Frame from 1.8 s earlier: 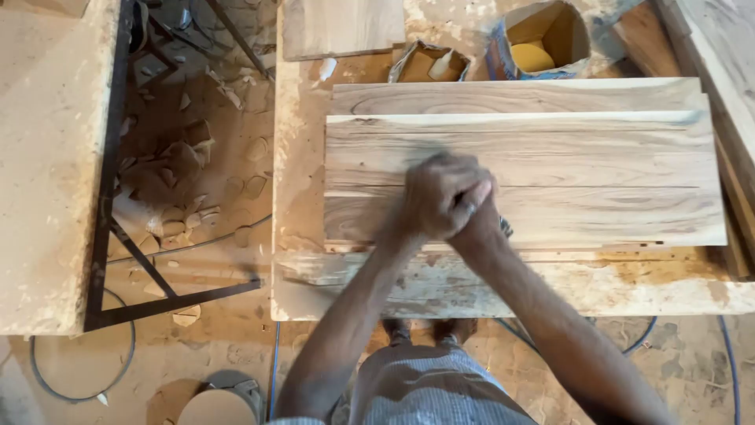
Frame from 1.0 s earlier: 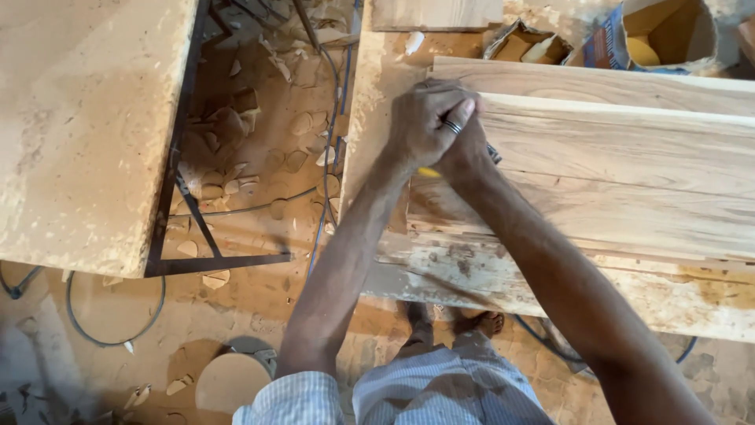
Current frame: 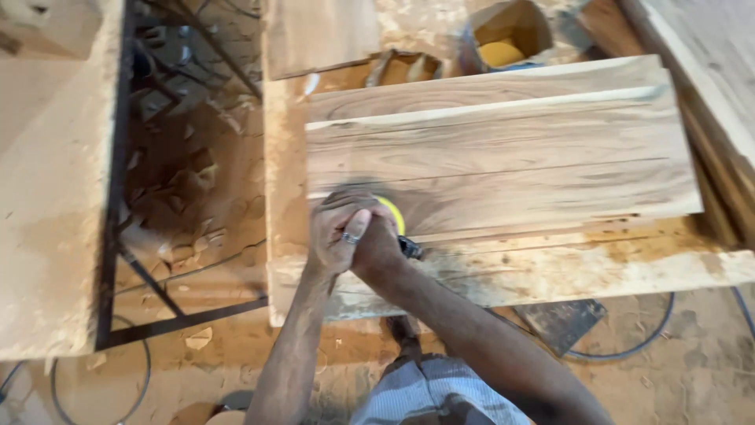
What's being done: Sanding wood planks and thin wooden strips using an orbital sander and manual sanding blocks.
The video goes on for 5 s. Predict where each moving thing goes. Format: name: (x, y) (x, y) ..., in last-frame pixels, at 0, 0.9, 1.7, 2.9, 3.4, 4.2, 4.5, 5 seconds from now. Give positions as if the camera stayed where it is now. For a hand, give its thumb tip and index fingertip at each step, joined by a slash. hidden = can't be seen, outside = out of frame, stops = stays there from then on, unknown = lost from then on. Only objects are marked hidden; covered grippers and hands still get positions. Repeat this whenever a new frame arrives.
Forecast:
orbital sander with yellow pad: (374, 227) (740, 176) (336, 160) (547, 76) (346, 117) (643, 114) (638, 126) (460, 134)
left hand: (367, 214)/(379, 214) outside (245, 142)/(247, 132) (444, 130)/(438, 95) (348, 183)/(324, 164) (346, 195)/(308, 168) (355, 188)/(320, 161) (339, 190)/(326, 173)
right hand: (346, 236)/(346, 221) (696, 182)/(719, 157) (311, 159)/(315, 133) (542, 48)/(551, 51) (328, 102)/(337, 103) (648, 89)/(660, 90) (639, 102)/(653, 104) (449, 112)/(466, 115)

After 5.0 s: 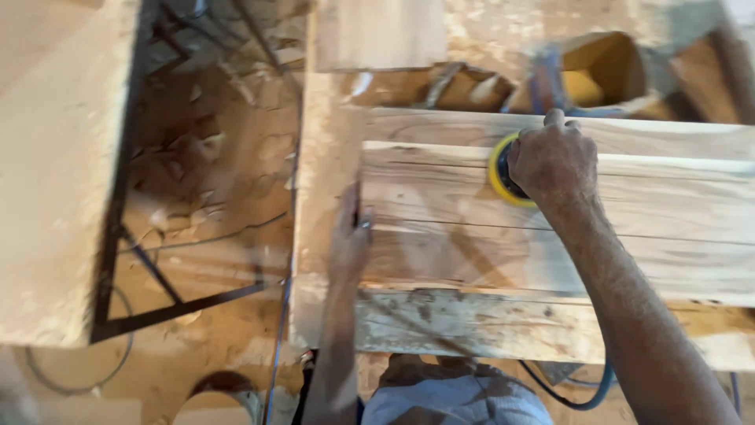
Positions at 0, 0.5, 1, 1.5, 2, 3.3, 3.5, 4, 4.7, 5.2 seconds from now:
orbital sander with yellow pad: (521, 169) (373, 189) (580, 177) (753, 229) (493, 213) (711, 281) (754, 267) (610, 230) (698, 400) (658, 416)
wide wooden plank with pale stripe: (566, 203) (566, 203) (566, 203) (566, 203) (566, 203) (566, 203) (566, 203) (557, 210) (636, 239) (573, 288)
left hand: (369, 206)/(354, 182) (307, 211)/(311, 190) (394, 213)/(350, 207) (388, 199)/(356, 201) (355, 240)/(353, 235) (575, 244)/(566, 181) (576, 193)/(568, 128) (588, 153)/(537, 122) (746, 174)/(658, 142) (636, 374)/(592, 367)
right hand: (515, 142)/(532, 148) (364, 175)/(369, 172) (589, 160)/(593, 139) outside (482, 200)/(499, 196) (705, 262)/(716, 265) outside (610, 213)/(616, 217) (676, 411)/outside (650, 417)/outside

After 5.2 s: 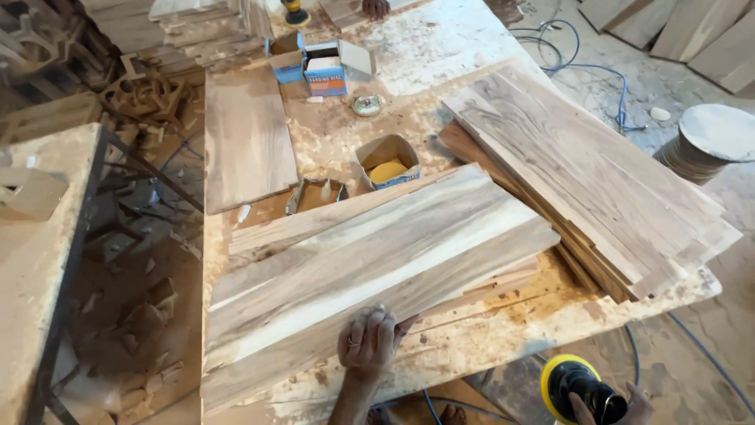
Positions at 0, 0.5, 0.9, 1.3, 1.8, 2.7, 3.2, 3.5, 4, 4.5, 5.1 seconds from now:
orbital sander with yellow pad: (580, 392) (529, 277) (483, 212) (477, 158) (475, 152) (400, 162) (326, 177) (270, 193) (235, 210) (233, 207) (294, 184)
wide wooden plank with pale stripe: (377, 274) (359, 227) stops
left hand: (418, 315)/(388, 320) (349, 281)/(329, 263) (250, 252)/(229, 276) (257, 254)/(238, 278) (261, 252)/(231, 273) (265, 245)/(238, 259) (268, 241)/(239, 253) (263, 239)/(241, 251) (259, 240)/(234, 240) (262, 246)/(258, 249) (249, 246)/(246, 249)
right hand: (576, 396)/(635, 387) (528, 289)/(562, 256) (475, 204)/(492, 189) (472, 140)/(475, 138) (470, 135)/(472, 132) (390, 146)/(395, 144) (315, 161)/(321, 156) (255, 180)/(261, 176) (217, 198)/(219, 193) (215, 195)/(218, 187) (281, 171)/(286, 164)

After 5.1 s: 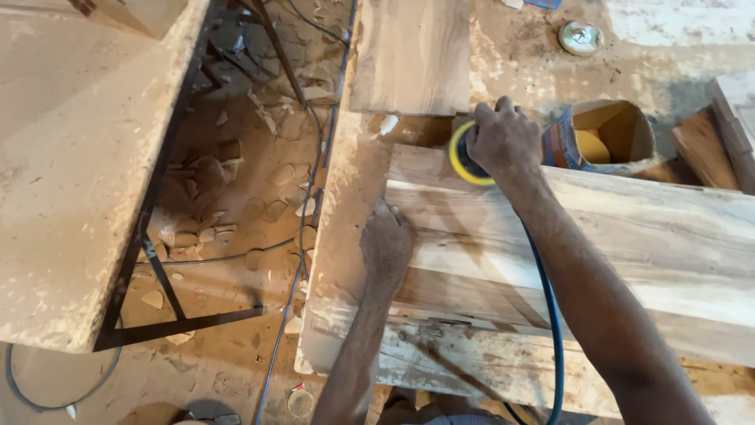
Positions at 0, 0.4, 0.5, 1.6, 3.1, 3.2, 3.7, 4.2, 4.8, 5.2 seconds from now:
orbital sander with yellow pad: (480, 152) (498, 154) (504, 158) (583, 191) (699, 238) (693, 223) (658, 219) (610, 209) (506, 200) (433, 196)
left hand: (395, 209)/(384, 208) (395, 211)/(384, 211) (395, 211)/(384, 210) (667, 170)/(651, 180) outside outside (745, 192)/(732, 203) (678, 185)/(668, 197) (555, 172)/(550, 182) (465, 159)/(467, 168)
right hand: (472, 129)/(478, 119) (489, 126)/(502, 122) (496, 129)/(507, 125) (548, 154)/(558, 150) (697, 206)/(699, 192) (654, 204)/(671, 184) (622, 192)/(633, 178) (580, 166)/(574, 152) (494, 159)/(517, 119) (455, 159)/(469, 128)

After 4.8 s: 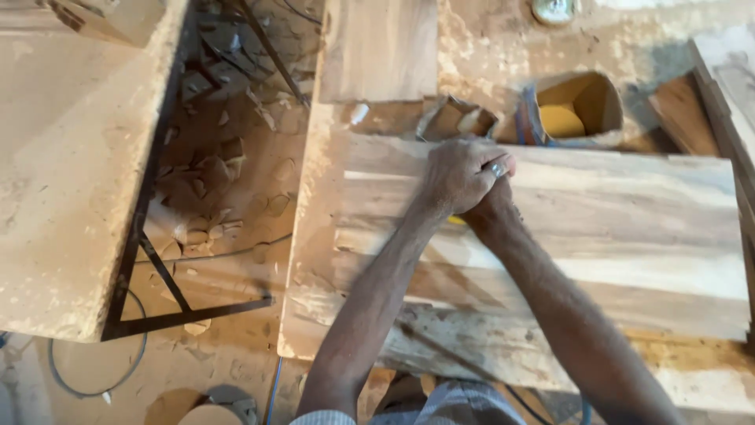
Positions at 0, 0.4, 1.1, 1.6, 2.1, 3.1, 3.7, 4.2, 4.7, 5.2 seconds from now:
orbital sander with yellow pad: (470, 194) (400, 193) (417, 212) (584, 224) (746, 234) (723, 233) (723, 274) (671, 264) (551, 247) (422, 248)
left hand: (509, 164)/(507, 174) (419, 156)/(423, 165) (433, 183)/(435, 190) (665, 190)/(657, 201) outside outside outside (726, 237)/(742, 238) (578, 218)/(595, 215) (404, 214)/(427, 208)
right hand: (458, 153)/(482, 111) (425, 154)/(440, 122) (535, 238)/(545, 213) (688, 304)/(691, 279) outside (718, 224)/(743, 208) (743, 304)/outside (691, 294)/(717, 258) (577, 260)/(597, 229) (432, 247)/(438, 211)

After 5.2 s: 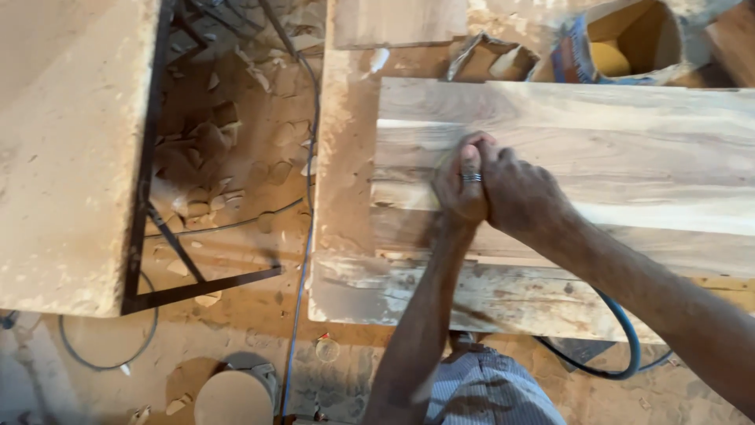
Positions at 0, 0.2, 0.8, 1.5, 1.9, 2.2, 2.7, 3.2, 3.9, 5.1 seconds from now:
orbital sander with yellow pad: (478, 187) (412, 179) (375, 161) (387, 158) (397, 164) (393, 153) (476, 171) (728, 202) outside (480, 212)
left hand: (464, 145)/(487, 139) (388, 139)/(414, 130) (347, 115)/(374, 117) (358, 112)/(384, 107) (372, 116)/(399, 117) (369, 105)/(393, 109) (464, 127)/(487, 140) outside outside (477, 164)/(488, 162)
right hand: (485, 188)/(491, 146) (419, 177)/(423, 136) (372, 160)/(376, 119) (384, 148)/(390, 106) (393, 155)/(401, 114) (384, 147)/(393, 106) (455, 187)/(477, 148) (719, 210)/outside outside (476, 221)/(487, 166)

